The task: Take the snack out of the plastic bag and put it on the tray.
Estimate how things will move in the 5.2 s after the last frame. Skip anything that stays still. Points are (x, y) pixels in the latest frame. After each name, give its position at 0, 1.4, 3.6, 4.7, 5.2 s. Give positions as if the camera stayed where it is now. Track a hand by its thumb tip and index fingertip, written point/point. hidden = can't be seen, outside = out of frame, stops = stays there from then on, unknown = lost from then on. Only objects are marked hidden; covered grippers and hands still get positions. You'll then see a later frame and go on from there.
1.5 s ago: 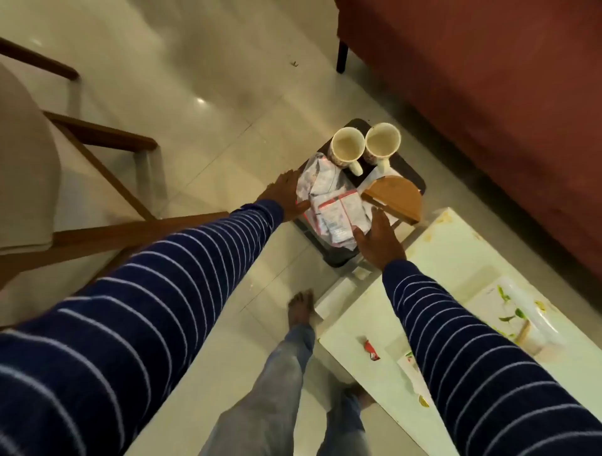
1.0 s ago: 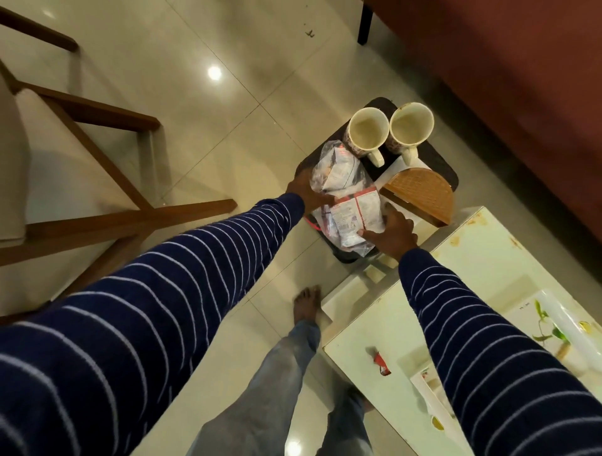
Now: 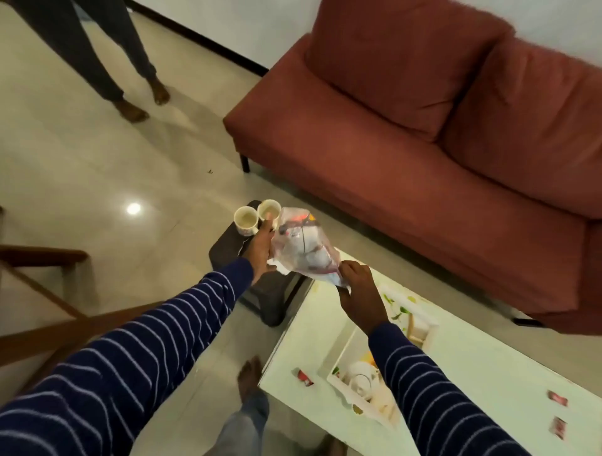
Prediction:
clear plastic bag with red zip: (304, 246) outside outside outside outside
left hand: (277, 216)/(294, 231) outside outside outside outside/(580, 439)
right hand: (347, 289)/(338, 272) outside unknown

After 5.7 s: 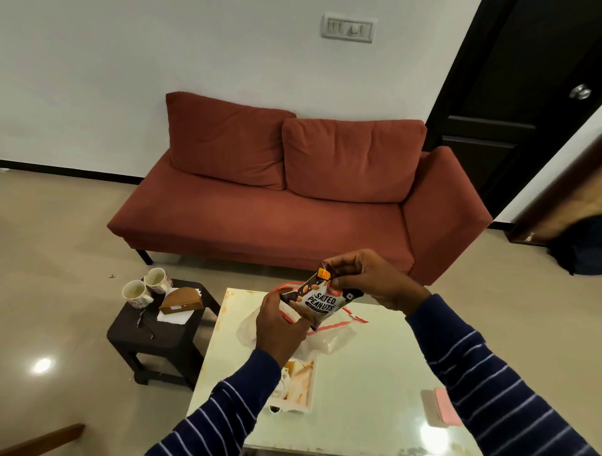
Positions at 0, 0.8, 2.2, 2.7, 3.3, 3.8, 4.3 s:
clear plastic bag with red zip: (315, 334) (283, 331) (250, 332) (250, 334) (250, 337) (245, 349) (250, 351)
salted peanuts packet: (321, 298) (317, 258) (279, 309) stops
red and yellow aloo bhujia packet: hidden hidden hidden hidden (278, 350) (305, 329) (303, 308)
left hand: (310, 320)/(291, 290) (289, 344)/(269, 312) (255, 349)/(238, 321) unknown
right hand: (332, 285)/(320, 269) (321, 246)/(325, 244) (275, 305)/(273, 311) unknown

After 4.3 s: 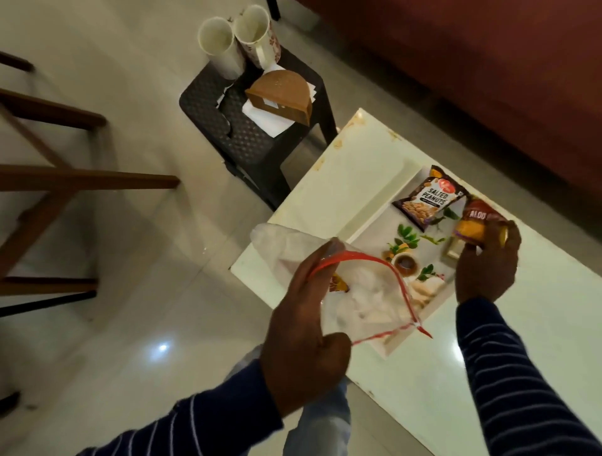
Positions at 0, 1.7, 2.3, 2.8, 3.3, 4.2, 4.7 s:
clear plastic bag with red zip: (348, 291) (365, 343) (319, 364) (323, 370) (330, 371) (325, 355) (324, 344)
red and yellow aloo bhujia packet: (480, 223) (461, 231) stops
red and yellow aloo bhujia packet: (337, 283) (418, 404) (418, 254) (401, 270) (404, 262) (400, 263) (423, 235)
left hand: (337, 330)/(336, 249) (368, 387)/(356, 284) (288, 390)/(300, 311) (312, 393)/(310, 322) (313, 398)/(316, 334) (321, 374)/(308, 313) (334, 393)/(310, 318)
right hand: (469, 243)/(490, 220) (448, 428)/(427, 394) (434, 282)/(427, 262) (417, 273)/(435, 254) (411, 274)/(421, 278) (412, 272)/(414, 273) (435, 256)/(443, 255)

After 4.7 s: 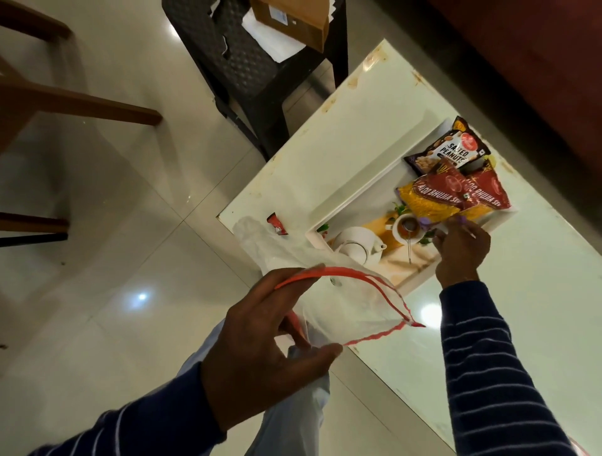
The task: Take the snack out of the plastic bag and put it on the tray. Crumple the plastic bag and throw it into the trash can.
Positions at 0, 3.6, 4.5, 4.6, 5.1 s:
clear plastic bag with red zip: (334, 299) hidden outside outside outside

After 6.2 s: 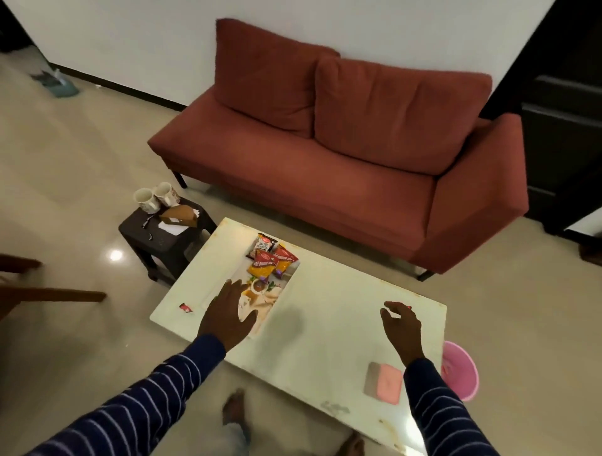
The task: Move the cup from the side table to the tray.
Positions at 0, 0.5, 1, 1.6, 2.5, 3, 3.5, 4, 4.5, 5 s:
cream patterned mug: (147, 200) (147, 200) (147, 200) (147, 200) (147, 200) (148, 200) (140, 220) (203, 283) (221, 296) (219, 297)
left hand: (256, 309)/(241, 282) (193, 267)/(169, 226) (158, 246)/(142, 207) (103, 208)/(84, 175) (124, 202)/(123, 183) (142, 205)/(141, 189) (138, 221)/(134, 208) (197, 287)/(198, 265) (219, 301)/(218, 281) (205, 304)/(210, 275)
right hand: (384, 316)/(386, 311) (291, 272)/(303, 242) (246, 236)/(253, 202) (160, 199)/(169, 168) (140, 199)/(145, 203) (147, 203)/(149, 208) (146, 224)/(147, 229) (206, 287)/(206, 293) (227, 302)/(224, 305) (237, 305)/(242, 295)

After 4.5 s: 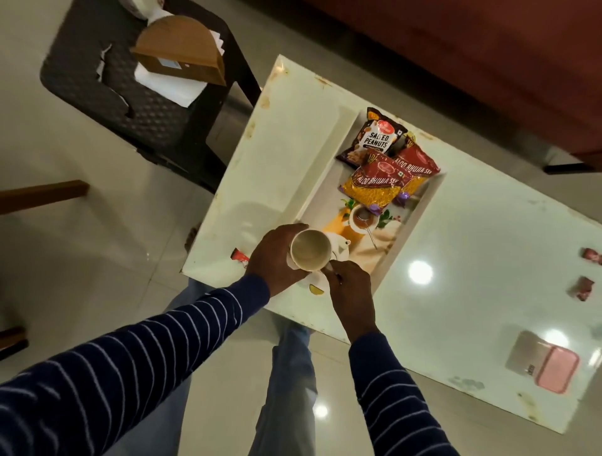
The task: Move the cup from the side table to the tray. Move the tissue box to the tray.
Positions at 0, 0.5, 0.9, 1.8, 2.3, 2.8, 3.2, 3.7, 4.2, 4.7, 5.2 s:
cream patterned mug: (141, 7) (141, 7) (141, 7) outside (250, 6) (393, 250) (369, 286) (359, 282) (359, 278) hidden hidden
left hand: (319, 272)/(307, 227) (299, 289)/(293, 220) (160, 107)/(133, 60) outside (241, 43)/outside (378, 275)/(392, 226) (359, 307)/(367, 264) (344, 302)/(353, 260) (291, 218)/(289, 194) (141, 42)/(117, 21) (142, 49)/(135, 39)
right hand: (328, 267)/(321, 270) (353, 279)/(357, 256) (254, 126)/(258, 118) outside (267, 40)/(275, 53) (405, 284)/(406, 282) (384, 309)/(384, 307) (374, 303)/(375, 302) (381, 267)/(387, 246) (231, 82)/(238, 80) (199, 48)/(197, 56)

